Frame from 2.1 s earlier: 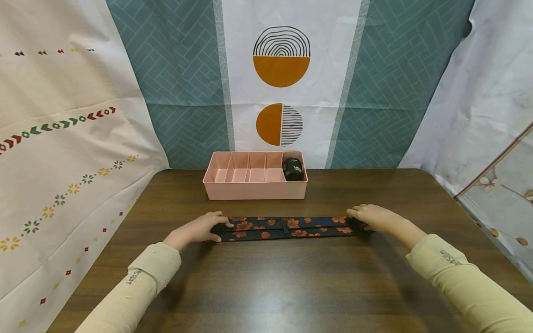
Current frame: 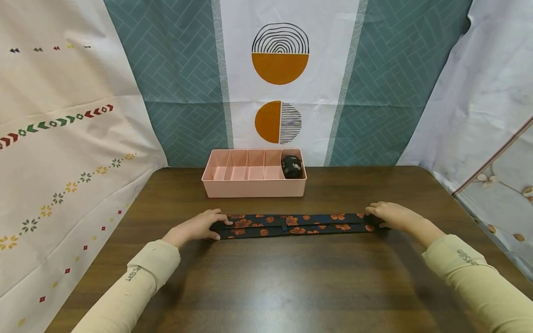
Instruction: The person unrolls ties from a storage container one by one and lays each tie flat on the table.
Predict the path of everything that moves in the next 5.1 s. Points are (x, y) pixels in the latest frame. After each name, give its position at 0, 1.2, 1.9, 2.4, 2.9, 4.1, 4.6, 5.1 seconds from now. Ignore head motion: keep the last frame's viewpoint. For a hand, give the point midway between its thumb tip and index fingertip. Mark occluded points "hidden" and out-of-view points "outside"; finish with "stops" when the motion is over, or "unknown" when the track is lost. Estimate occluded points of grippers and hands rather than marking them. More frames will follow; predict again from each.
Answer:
navy tie with orange flowers: (297, 225) (299, 224) (300, 224) (302, 224) (303, 224) (308, 224) (309, 224) (312, 224)
right hand: (372, 223) (379, 221) (383, 221) (386, 219) (388, 218) (398, 216) (404, 220) (412, 222)

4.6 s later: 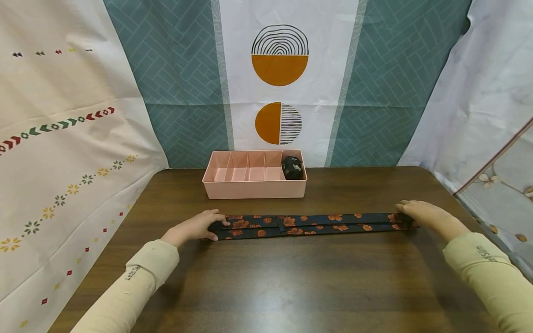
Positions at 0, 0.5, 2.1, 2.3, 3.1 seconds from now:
right hand: (405, 221) (413, 222) (417, 219) (416, 220) (426, 224)

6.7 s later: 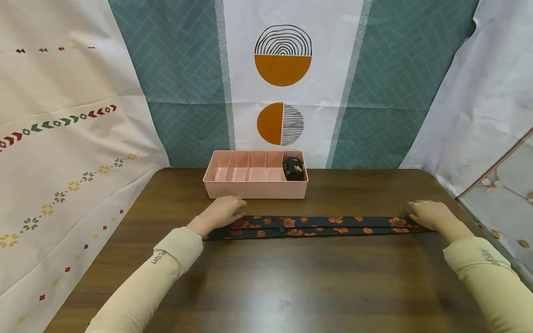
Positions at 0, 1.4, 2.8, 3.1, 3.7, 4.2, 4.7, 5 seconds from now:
black tie with pale green flowers: (293, 168) (293, 168) (290, 169) (290, 169) (290, 168) (290, 166) (290, 162) (291, 158)
left hand: (242, 213) (274, 177) (269, 178) stops
right hand: (407, 211) (300, 182) (285, 170) (287, 169) (287, 170) (287, 167) (288, 165) (288, 162)

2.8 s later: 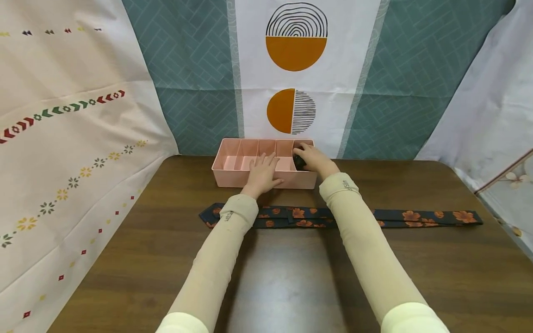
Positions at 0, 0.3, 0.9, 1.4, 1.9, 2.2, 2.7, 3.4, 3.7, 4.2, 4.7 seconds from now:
black tie with pale green flowers: (300, 160) (300, 160) (300, 159) (300, 157) (301, 153) (302, 148) (304, 148) (305, 148) (305, 150) (307, 151) (314, 159)
right hand: (295, 160) (297, 160) (297, 160) (297, 158) (298, 155) (298, 153) (301, 150) (305, 149) (305, 149) (307, 151) (314, 160)

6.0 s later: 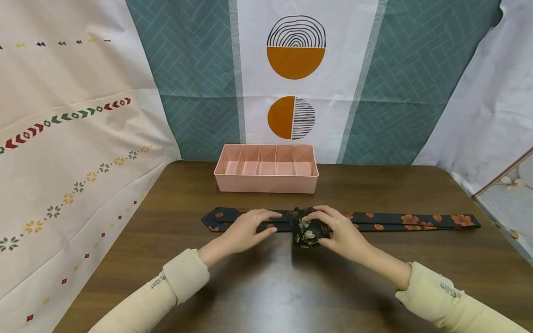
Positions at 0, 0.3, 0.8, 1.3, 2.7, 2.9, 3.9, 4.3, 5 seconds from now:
black tie with pale green flowers: (309, 228) (306, 245) (302, 255) (299, 256) stops
left hand: (277, 223) (280, 229) (290, 248) (288, 250) (286, 262) (284, 261) (280, 262) (280, 262) (272, 261)
right hand: (310, 230) (305, 247) (301, 257) (302, 256) (306, 260) (306, 260) (311, 259) (318, 259) (321, 257)

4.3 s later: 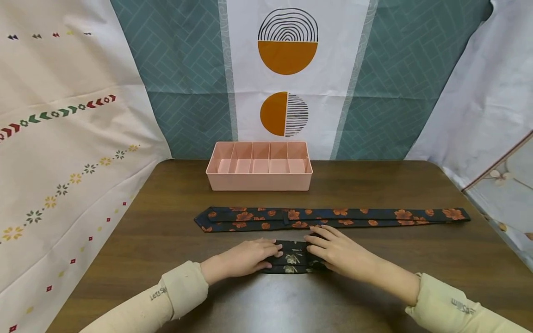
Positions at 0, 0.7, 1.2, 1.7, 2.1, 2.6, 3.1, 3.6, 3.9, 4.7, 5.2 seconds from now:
left hand: (275, 261) (267, 261) (263, 262) (261, 262) (258, 263) (258, 265) (261, 262) (261, 262) (259, 262) (256, 262) (254, 262)
right hand: (313, 257) (316, 256) (317, 256) (319, 255) (320, 254) (323, 251) (327, 255) (332, 256) (335, 254) (336, 254) (341, 253)

